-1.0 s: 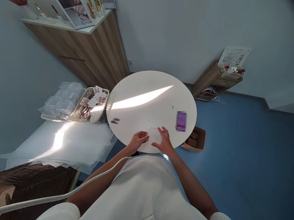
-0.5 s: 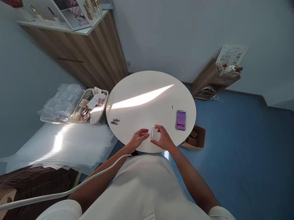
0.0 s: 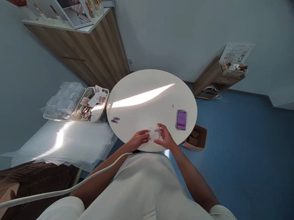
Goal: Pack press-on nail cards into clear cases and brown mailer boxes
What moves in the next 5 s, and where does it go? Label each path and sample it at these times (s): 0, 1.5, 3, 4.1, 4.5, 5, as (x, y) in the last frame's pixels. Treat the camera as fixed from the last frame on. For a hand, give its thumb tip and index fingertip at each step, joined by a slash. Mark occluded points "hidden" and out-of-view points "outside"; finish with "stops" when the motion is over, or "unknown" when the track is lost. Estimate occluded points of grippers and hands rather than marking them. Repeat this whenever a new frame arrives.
clear plastic hinged case: (155, 133) (152, 134) (154, 129) (153, 126) stops
left hand: (149, 134)/(151, 132) (151, 143)/(149, 128) (148, 140)/(149, 136) (147, 133)/(147, 129) stops
right hand: (154, 141)/(158, 125) (156, 143)/(155, 130) (159, 126)/(156, 127) (157, 130)/(157, 128) (155, 134)/(157, 129) (154, 136)/(159, 128)

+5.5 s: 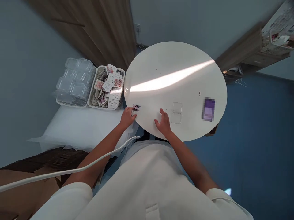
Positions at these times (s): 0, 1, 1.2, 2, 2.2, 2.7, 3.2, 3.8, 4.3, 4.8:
card of dark press-on nails: (136, 108) (137, 109) (136, 109) (140, 114) (147, 116) (168, 123) (179, 122) (176, 119) stops
left hand: (136, 116)/(135, 109) (134, 114)/(134, 104) (134, 113)/(134, 104) (138, 119)/(138, 108) (144, 122)/(145, 110) (164, 129)/(164, 116) (175, 128)/(174, 117) (172, 123)/(173, 114) (171, 123)/(172, 113) (172, 124)/(170, 116)
right hand: (155, 121)/(159, 110) (137, 115)/(141, 107) (137, 115)/(141, 107) (144, 118)/(144, 109) (149, 123)/(152, 109) (171, 130)/(172, 117) (180, 128)/(181, 116) (178, 124)/(178, 114) stops

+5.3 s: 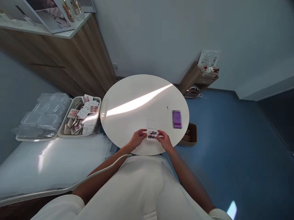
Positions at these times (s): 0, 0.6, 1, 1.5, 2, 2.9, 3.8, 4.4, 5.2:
clear plastic hinged case: (152, 131) (152, 135) (152, 136) (153, 140) (154, 141) (168, 138) (141, 134) (114, 130) (112, 126)
card of dark press-on nails: (152, 134) (152, 138) (152, 139) (153, 142) (154, 141) (168, 138) (141, 134) (114, 130) (112, 126)
left hand: (148, 134)/(147, 131) (146, 137)/(147, 134) (146, 138)/(147, 134) (146, 136)/(149, 136) (150, 144)/(150, 136) (165, 143)/(163, 148) (140, 141)/(136, 133) (114, 135)/(110, 129) (112, 133)/(107, 126)
right hand: (157, 137)/(158, 131) (159, 130)/(158, 128) (159, 133)/(158, 131) (160, 139)/(159, 135) (161, 139)/(162, 134) (173, 142)/(175, 142) (145, 138)/(147, 134) (117, 136)/(120, 130) (112, 133)/(118, 126)

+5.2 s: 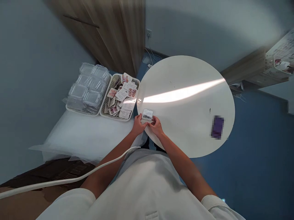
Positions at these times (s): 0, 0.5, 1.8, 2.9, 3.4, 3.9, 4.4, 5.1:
white foam wrapping sheet: hidden hidden hidden (117, 138) (120, 138) (116, 136) (138, 145) (179, 140)
left hand: (147, 123)/(141, 113) (148, 125)/(140, 115) (126, 175)/(121, 167) (106, 138)/(107, 136) (100, 143)/(106, 142) (108, 147)/(100, 144) unknown
right hand: (148, 123)/(152, 116) (148, 128)/(156, 117) (135, 165)/(134, 159) (116, 143)/(107, 137) (107, 136)/(105, 125) (104, 135)/(103, 133) (146, 161)/(144, 149) (202, 161)/(203, 153)

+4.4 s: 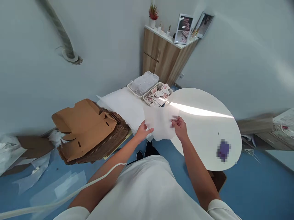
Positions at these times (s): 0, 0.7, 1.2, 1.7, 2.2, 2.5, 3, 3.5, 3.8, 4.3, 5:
clear plastic hinged case: (170, 113) (170, 113) (170, 113) (170, 113) (170, 113) (170, 113) (170, 113) (170, 113) (181, 121) (195, 142) (193, 142)
card of dark press-on nails: (170, 113) (170, 113) (170, 113) (170, 113) (170, 113) (170, 113) (170, 113) (170, 113) (181, 121) (195, 142) (193, 143)
white foam wrapping sheet: (161, 123) (188, 143) (189, 140) (186, 141) stops
right hand: (173, 121)/(173, 117) (208, 153)/(209, 150) (208, 148)/(207, 143) (204, 145)/(205, 140) (199, 145)/(201, 139) (199, 145)/(203, 139) (180, 125)/(183, 121) (174, 114)/(172, 113) (185, 125)/(184, 122) (200, 152)/(199, 144) (196, 152)/(196, 145)

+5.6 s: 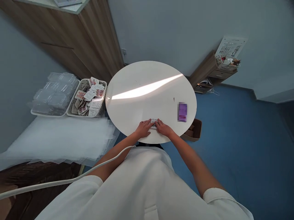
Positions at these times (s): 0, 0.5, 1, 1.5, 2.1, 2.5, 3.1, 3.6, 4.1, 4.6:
clear plastic hinged case: (154, 124) (152, 131) (153, 127) hidden hidden hidden hidden hidden hidden hidden
card of dark press-on nails: (154, 125) (152, 131) (153, 128) hidden hidden hidden hidden hidden hidden hidden
white foam wrapping sheet: (155, 121) (154, 123) (153, 122) (152, 123) (151, 122) (151, 126) (153, 128) (156, 127) (154, 129) (153, 129)
left hand: (149, 132)/(154, 124) (149, 134)/(152, 131) (150, 130)/(152, 127) (148, 123)/(149, 124) (146, 124)/(150, 123) (149, 133)/(152, 125) (149, 133)/(152, 125) (151, 129)/(152, 124) (151, 130)/(158, 130) (151, 131)/(159, 127)
right hand: (157, 129)/(154, 122) (154, 140)/(154, 130) (159, 130)/(155, 126) (157, 122)/(156, 123) (158, 127)/(154, 128) (156, 133)/(154, 127) (156, 134)/(155, 129) (163, 133)/(169, 130) (161, 128)/(162, 128) (160, 126)/(160, 126)

